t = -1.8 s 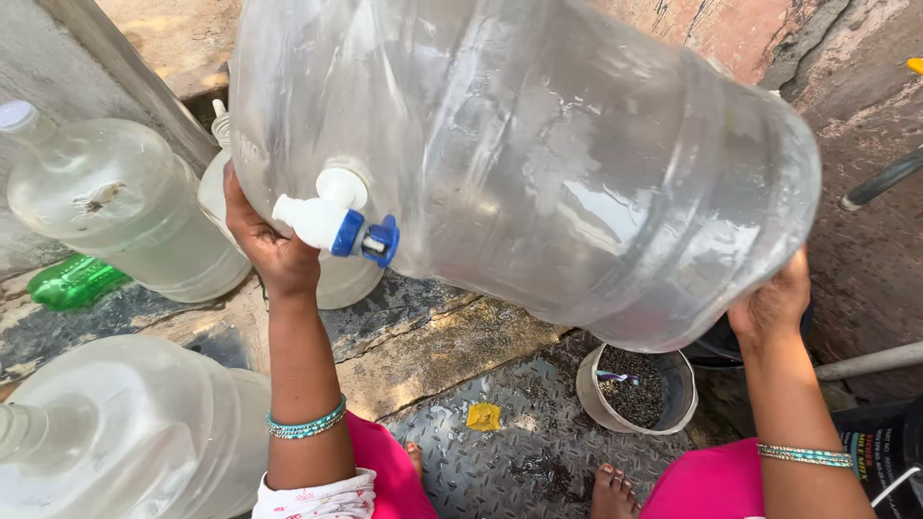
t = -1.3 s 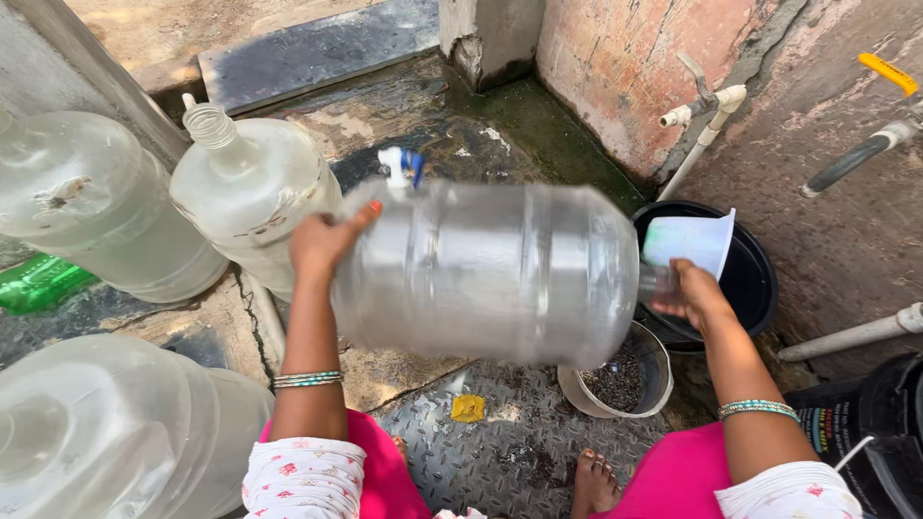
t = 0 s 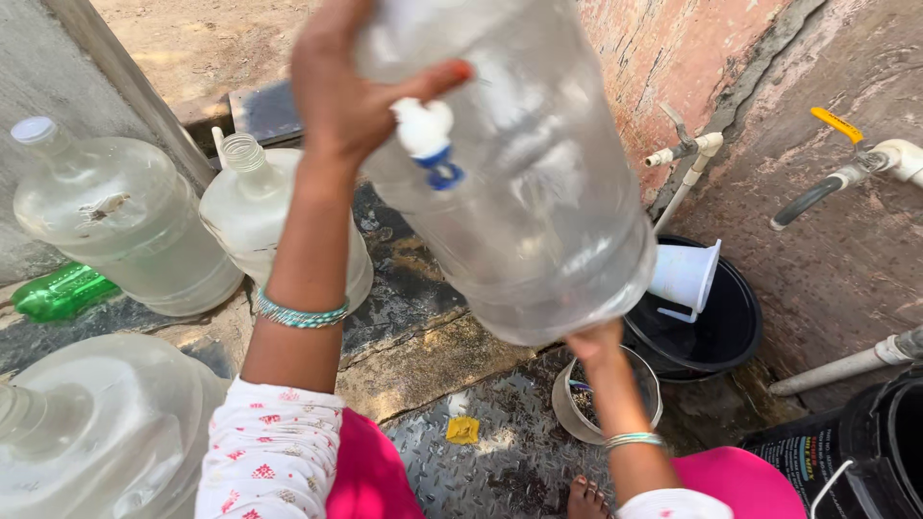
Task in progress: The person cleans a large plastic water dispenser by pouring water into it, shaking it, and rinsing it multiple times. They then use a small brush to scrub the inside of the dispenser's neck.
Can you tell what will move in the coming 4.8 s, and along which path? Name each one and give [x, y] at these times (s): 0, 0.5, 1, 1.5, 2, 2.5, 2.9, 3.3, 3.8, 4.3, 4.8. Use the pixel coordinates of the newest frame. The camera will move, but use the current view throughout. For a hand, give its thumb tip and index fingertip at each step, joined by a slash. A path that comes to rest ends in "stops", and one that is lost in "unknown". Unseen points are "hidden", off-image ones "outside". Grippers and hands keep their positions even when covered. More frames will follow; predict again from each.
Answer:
large clear plastic water dispenser with blue tap: [498, 159] [578, 175] [704, 188] [772, 225] [679, 171] [676, 152] [747, 166] [744, 173] [789, 193] [716, 153] [839, 185]
left hand: [464, 78]/outside [617, 108]/outside [736, 291]/[800, 102] [472, 330]/[428, 254] [640, 333]/[603, 299] [660, 326]/[641, 304] [653, 344]/[638, 313] [667, 340]/[647, 311] [677, 343]/[658, 312] [680, 343]/[662, 313] [678, 318]/[659, 289]
right hand: [604, 295]/[583, 284] [576, 257]/[557, 246] [589, 284]/[568, 271] [626, 337]/[598, 317] [665, 334]/[637, 317] [651, 314]/[637, 296] [649, 317]/[636, 298] [657, 319]/[644, 302] [660, 320]/[647, 304] [651, 331]/[638, 317] [655, 303]/[644, 289]

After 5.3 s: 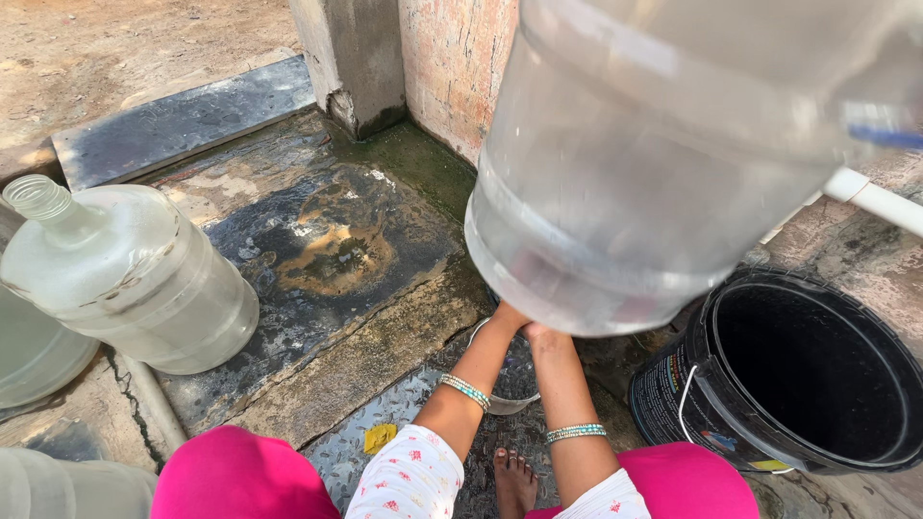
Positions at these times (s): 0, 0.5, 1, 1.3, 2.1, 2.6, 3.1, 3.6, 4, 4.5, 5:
large clear plastic water dispenser with blue tap: [663, 137] [679, 177] [620, 144] [611, 142] [425, 162] [372, 258] [370, 265] [366, 305] stops
white plastic mug with green-stained base: hidden hidden hidden hidden [568, 234] [568, 234] [549, 236] [547, 263] [536, 253] [355, 156] [330, 152]
left hand: [567, 278]/[548, 255] [564, 313]/[548, 289] [573, 307]/[555, 282] [569, 307]/[549, 281] [536, 247]/[520, 237] [357, 203]/[391, 199] [345, 218]/[393, 199] [320, 245]/[379, 229] [308, 197]/[344, 200] [345, 221]/[362, 212] [343, 226]/[363, 219]
right hand: [549, 270]/[538, 261] [549, 292]/[539, 283] [553, 298]/[544, 290] [547, 299]/[538, 293] [542, 318]/[541, 308] [562, 293]/[576, 291] [558, 252]/[576, 248] [574, 264]/[571, 271] [536, 252]/[548, 252] [422, 219]/[421, 214] [416, 204]/[421, 205]

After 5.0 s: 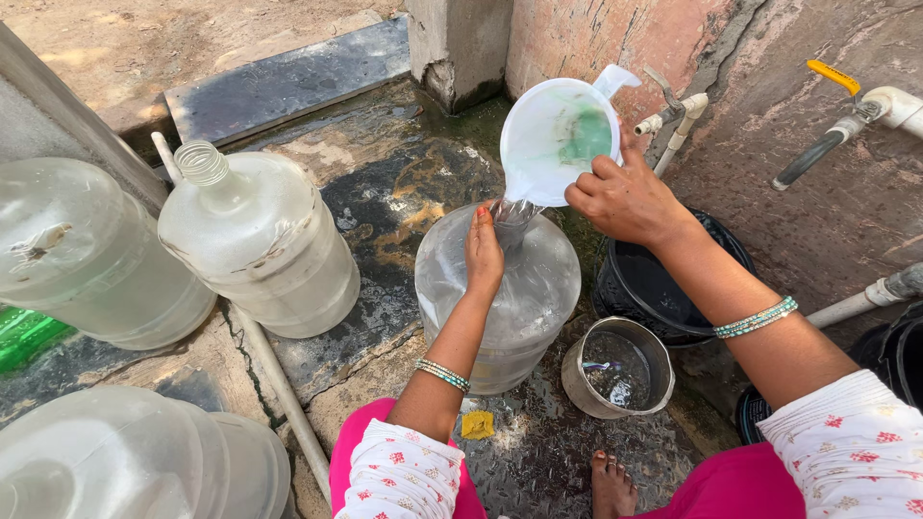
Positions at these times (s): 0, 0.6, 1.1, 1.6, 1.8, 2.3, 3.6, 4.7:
large clear plastic water dispenser with blue tap: [499, 296] [499, 296] [499, 296] [499, 296] [499, 294] [483, 298] [535, 189] [571, 158]
white plastic mug with green-stained base: [562, 140] [565, 127] [563, 127] [603, 163] [688, 231] [728, 291] stops
left hand: [481, 211]/[494, 203] [481, 213]/[496, 204] [470, 211]/[489, 213] [448, 248]/[429, 237] [412, 295]/[421, 297] [413, 342]/[416, 338] [323, 299]/[333, 264] [408, 260]/[321, 147]
right hand: [585, 195]/[590, 197] [590, 178]/[598, 178] [583, 181]/[591, 179] [617, 218]/[622, 221] [670, 260]/[686, 261] [464, 242]/[471, 207] outside/[861, 33] [744, 192]/[703, 186]

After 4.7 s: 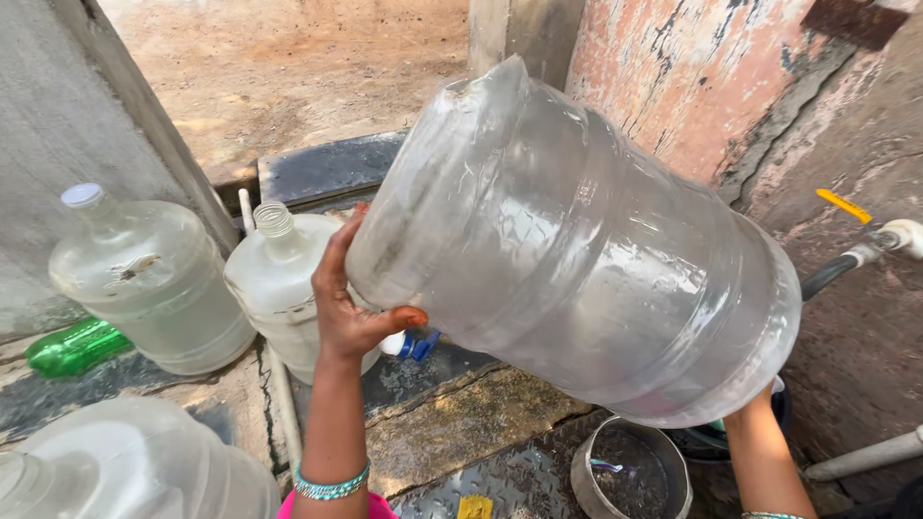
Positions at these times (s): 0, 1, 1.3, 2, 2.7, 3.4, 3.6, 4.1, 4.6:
large clear plastic water dispenser with blue tap: [577, 252] [540, 269] [479, 372] [503, 263] [521, 242] [521, 310] [538, 234] [491, 324] [518, 242]
left hand: [420, 316]/[369, 218] [386, 325]/[338, 248] [388, 295]/[341, 309] [371, 299]/[316, 220] [256, 298]/[288, 259] [383, 272]/[355, 276] [286, 291]/[296, 258] [365, 283]/[333, 285] [260, 292]/[261, 242]
right hand: [751, 305]/[714, 294] [724, 322]/[704, 315] [656, 373]/[648, 386] [714, 326]/[685, 325] [763, 323]/[746, 307] [739, 325]/[713, 327] [790, 328]/[760, 300] [671, 340]/[661, 348] [792, 332]/[774, 306]

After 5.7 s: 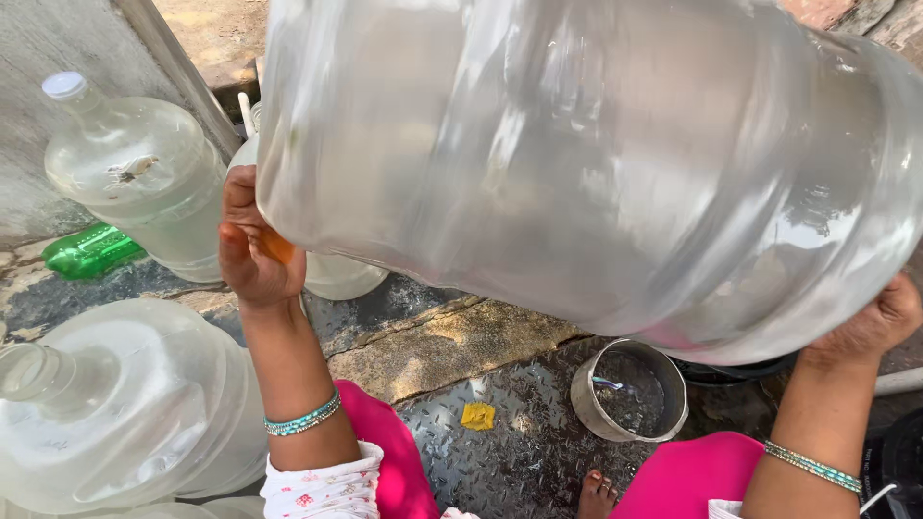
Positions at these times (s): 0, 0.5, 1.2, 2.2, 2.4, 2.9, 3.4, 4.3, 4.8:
large clear plastic water dispenser with blue tap: [584, 166] [498, 308] [552, 196] [546, 200] [505, 251] [571, 181] [520, 228] [509, 240] [512, 160]
left hand: [227, 235]/[269, 171] [386, 227]/[354, 248] [416, 296]/[305, 161] [283, 268]/[274, 188] [349, 198]/[319, 197] [250, 231]/[276, 181] [365, 208]/[340, 194] [385, 199]/[328, 188] [240, 220]/[216, 120]
right hand: [857, 258]/[828, 235] [686, 283]/[670, 312] [760, 250]/[731, 245] [770, 246]/[735, 233] [688, 268]/[665, 282] [827, 232]/[788, 226] [738, 254]/[721, 259] [709, 269]/[679, 279] [778, 249]/[759, 243]

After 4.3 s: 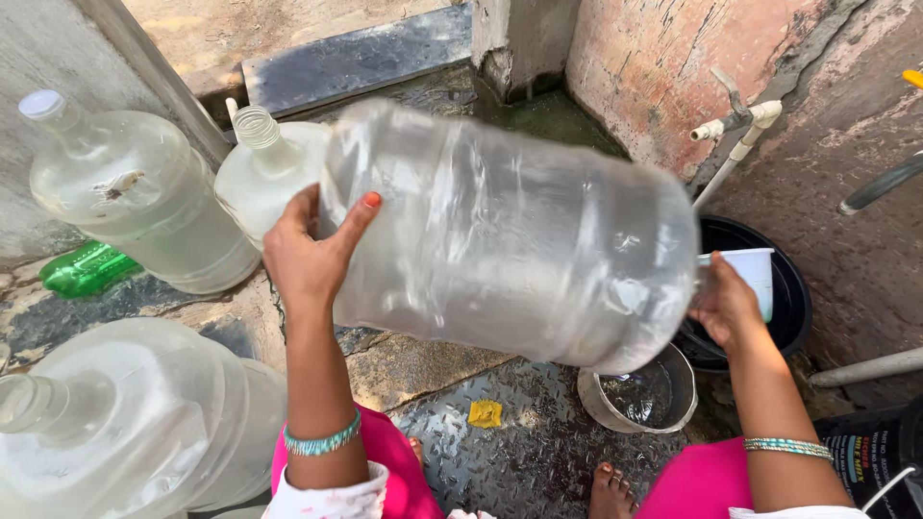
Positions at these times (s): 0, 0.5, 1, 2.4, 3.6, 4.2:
large clear plastic water dispenser with blue tap: [508, 238] [503, 157] [495, 274] [498, 157] [811, 116] [658, 126]
left hand: [373, 204]/[317, 195] [211, 241]/[186, 135] [383, 212]/[323, 225] [380, 165]/[244, 92] [738, 333]/[713, 301] [707, 285]/[701, 269]
right hand: [717, 257]/[686, 269] [789, 235]/[769, 230] [702, 269]/[682, 290] [760, 247]/[733, 242] [731, 324]/[728, 305] [697, 285]/[687, 272]

